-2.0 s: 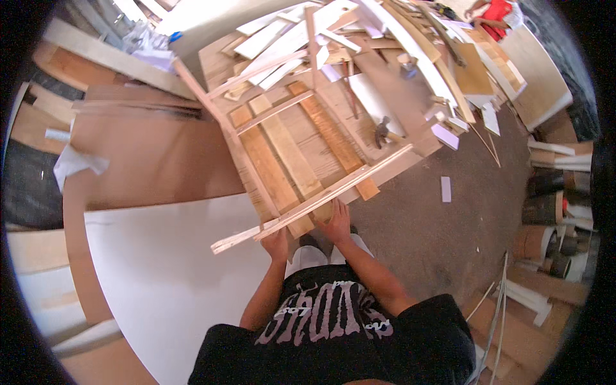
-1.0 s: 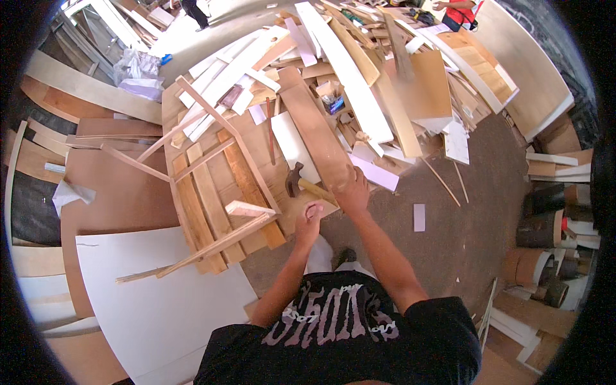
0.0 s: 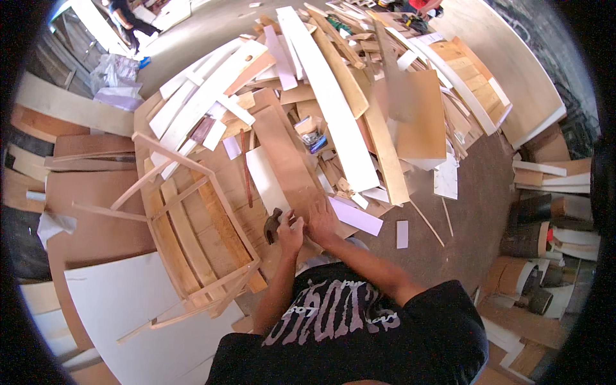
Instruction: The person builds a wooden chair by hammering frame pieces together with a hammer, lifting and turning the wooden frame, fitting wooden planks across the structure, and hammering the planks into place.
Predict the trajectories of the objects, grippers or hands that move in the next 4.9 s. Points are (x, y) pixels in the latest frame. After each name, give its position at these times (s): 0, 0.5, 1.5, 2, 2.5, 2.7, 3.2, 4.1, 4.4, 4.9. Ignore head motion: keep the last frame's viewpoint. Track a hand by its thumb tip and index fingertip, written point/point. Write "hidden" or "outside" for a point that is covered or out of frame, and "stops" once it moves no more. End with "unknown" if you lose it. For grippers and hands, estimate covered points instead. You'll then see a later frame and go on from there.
long wide brown plywood plank: (295, 162) (295, 162) (295, 162) (295, 162) (295, 162) (306, 161) (301, 164) (326, 204) (333, 257) (327, 315)
left hand: (299, 218)/(293, 210) (316, 202)/(308, 190) (338, 169)/(332, 162) (306, 223)/(296, 219) (306, 228)/(297, 220) (306, 229)/(298, 222) (304, 233)/(298, 224) (326, 260)/(324, 248) (337, 306)/(337, 298) (333, 357)/(333, 350)
right hand: (303, 219)/(311, 196) (359, 208)/(359, 200) (357, 124)/(367, 113) (343, 210)/(341, 201) (315, 225)/(318, 207) (318, 221)/(324, 201) (321, 226)/(327, 221) (364, 286)/(370, 283) (374, 323)/(379, 316) (338, 377)/(365, 360)

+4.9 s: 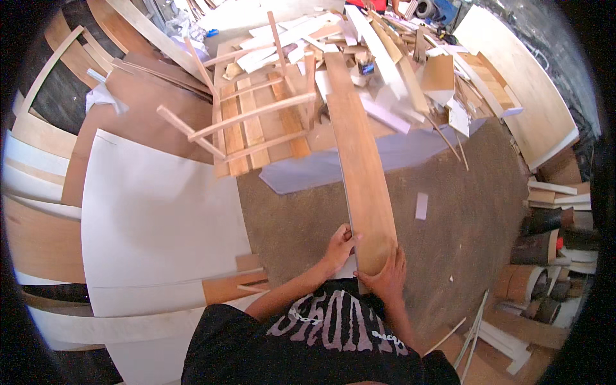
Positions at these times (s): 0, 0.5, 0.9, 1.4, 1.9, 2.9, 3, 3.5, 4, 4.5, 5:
long wide brown plywood plank: (364, 168) (318, 227) (289, 176) (268, 115) (271, 117) (350, 195) (359, 199) (378, 143) (352, 101) (343, 100) (340, 97)
left hand: (360, 235)/(360, 231) (326, 280)/(325, 275) (290, 247)/(297, 237) (270, 192)/(275, 191) (277, 177)/(282, 180) (340, 214)/(344, 217) (349, 215)/(351, 218) (363, 172)/(363, 170) (350, 145)/(347, 141) (351, 147)/(337, 139) (402, 132)/(398, 126)
right hand: (360, 273)/(395, 243) (324, 316)/(352, 288) (299, 249)/(323, 218) (278, 170)/(293, 142) (277, 173)/(294, 148) (390, 274)/(395, 241) (401, 278)/(406, 245) (391, 216)/(404, 190) (350, 150)/(364, 134) (379, 146)/(379, 138) (433, 149)/(432, 148)

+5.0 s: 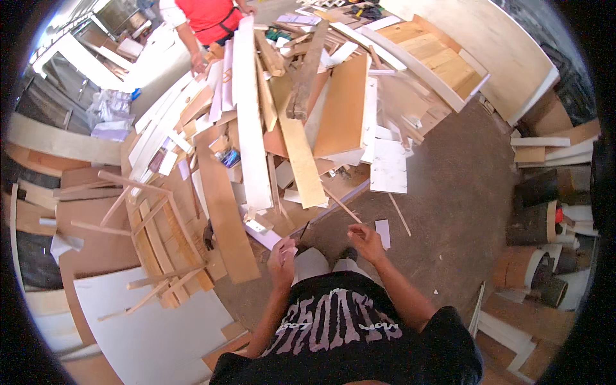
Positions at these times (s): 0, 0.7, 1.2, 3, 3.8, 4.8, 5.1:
long smooth pale yellow plank: (297, 144) (290, 146) (293, 146) (338, 135) (345, 90) stops
reddish-brown plywood panel: (275, 141) (275, 141) (275, 141) (275, 141) (280, 119) (302, 125) (317, 117)
left hand: (290, 248)/(286, 238) (307, 212)/(298, 203) (299, 214)/(295, 209) (283, 222)/(287, 211) (268, 151)/(271, 149) (295, 156)/(291, 152) (299, 157)/(303, 155)
right hand: (350, 233)/(351, 226) (338, 212)/(342, 203) (307, 202)/(312, 198) (319, 227)/(352, 201) (282, 173)/(284, 155) (316, 160)/(311, 147) (300, 162)/(298, 147)

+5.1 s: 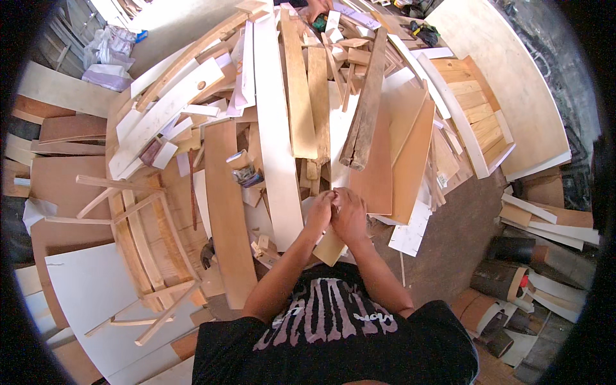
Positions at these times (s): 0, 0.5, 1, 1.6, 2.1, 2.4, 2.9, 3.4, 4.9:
long smooth pale yellow plank: (398, 135) (398, 135) (398, 135) (398, 135) (398, 135) (348, 197) (378, 190) (372, 207) (366, 182)
reddish-brown plywood panel: (373, 168) (354, 163) stops
rough yellow plank with broken end: (319, 108) (320, 109) (318, 118) (317, 154) (316, 166) (316, 166) (316, 166) (316, 166) (314, 158)
left hand: (333, 195)/(335, 191) (303, 173)/(301, 167) (295, 189)/(297, 184) (297, 212)/(298, 206) (303, 227)/(300, 218) (309, 233)/(306, 224) (312, 254)/(312, 245) (309, 264)/(310, 253) (303, 224)/(300, 214)
right hand: (335, 206)/(338, 190) (312, 180)/(315, 175) (306, 177)/(308, 178) (305, 224)/(307, 221) (347, 230)/(357, 225) (328, 228)/(332, 224) (335, 262)/(339, 260) (339, 276)/(342, 274) (311, 200)/(310, 198)

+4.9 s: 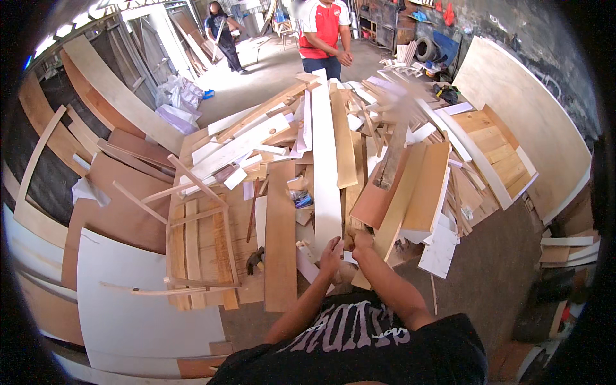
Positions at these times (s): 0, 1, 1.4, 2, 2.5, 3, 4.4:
rough yellow plank with broken end: (354, 191) (343, 231) (336, 288) (303, 380) (228, 349) (209, 280) (207, 250)
left hand: (342, 241)/(341, 237) (314, 267)/(327, 260) (315, 315)/(323, 311) outside (229, 384)/(239, 382) (211, 341)/(219, 338) (211, 305)/(217, 305)
right hand: (350, 227)/(350, 227) (350, 256)/(345, 259) (347, 332)/(346, 328) outside outside (232, 314)/(234, 314) (218, 300)/(242, 295)

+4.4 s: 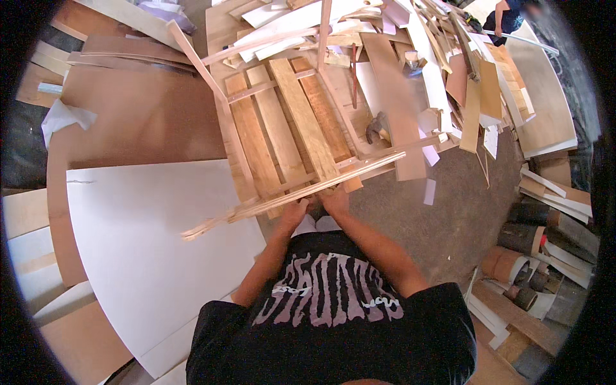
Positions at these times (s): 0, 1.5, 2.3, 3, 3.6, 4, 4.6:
rough yellow plank with broken end: (305, 123) (357, 237) (326, 174) (301, 125) stops
left hand: (311, 197)/(313, 196) (363, 267)/(360, 262) (341, 264)/(338, 257) (332, 219)/(332, 217) (328, 204)/(330, 209) (315, 210)/(318, 214) (305, 204)/(310, 204)
right hand: (318, 189)/(344, 175) (382, 282)/(381, 283) (350, 225)/(346, 229) (332, 198)/(331, 199) (331, 196)/(332, 195) (338, 191)/(337, 190) (337, 190)/(338, 193)

